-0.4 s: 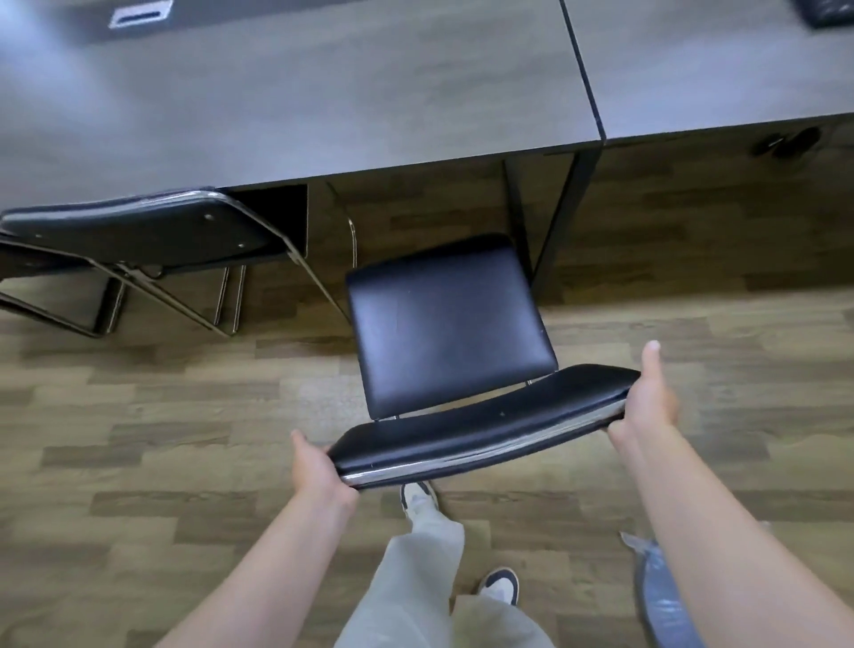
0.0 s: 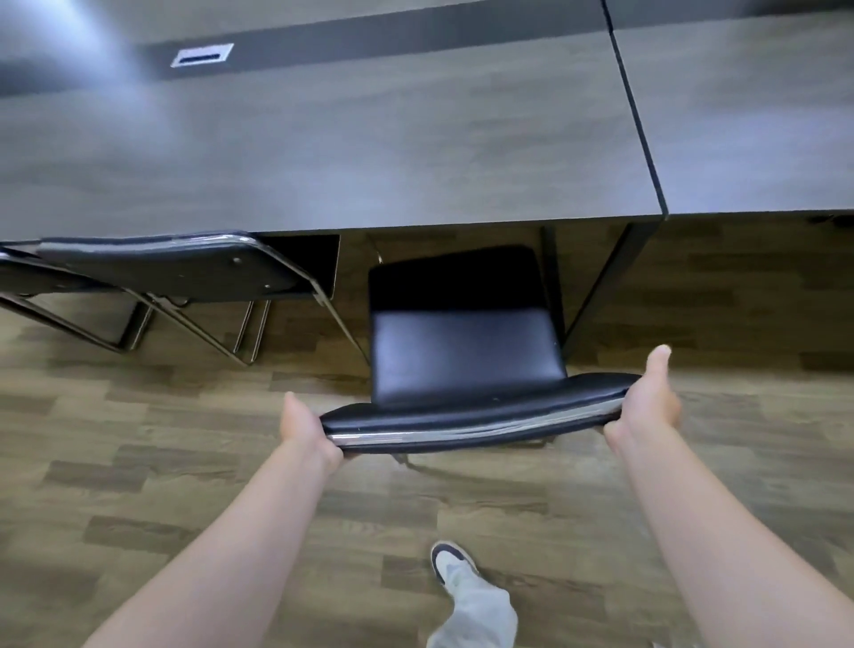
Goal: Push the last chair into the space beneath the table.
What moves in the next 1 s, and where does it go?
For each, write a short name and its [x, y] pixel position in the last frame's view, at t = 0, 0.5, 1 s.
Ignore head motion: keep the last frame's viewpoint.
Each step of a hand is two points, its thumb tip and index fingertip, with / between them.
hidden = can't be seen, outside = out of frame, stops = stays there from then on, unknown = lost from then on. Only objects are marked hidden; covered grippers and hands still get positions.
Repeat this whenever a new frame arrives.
black padded chair with chrome frame: [472, 381] [457, 292] [443, 254]
left hand: [296, 389]/[334, 406] [296, 283]/[320, 303] [284, 220]/[312, 239]
right hand: [660, 339]/[630, 374] [614, 239]/[593, 276] [595, 190]/[570, 225]

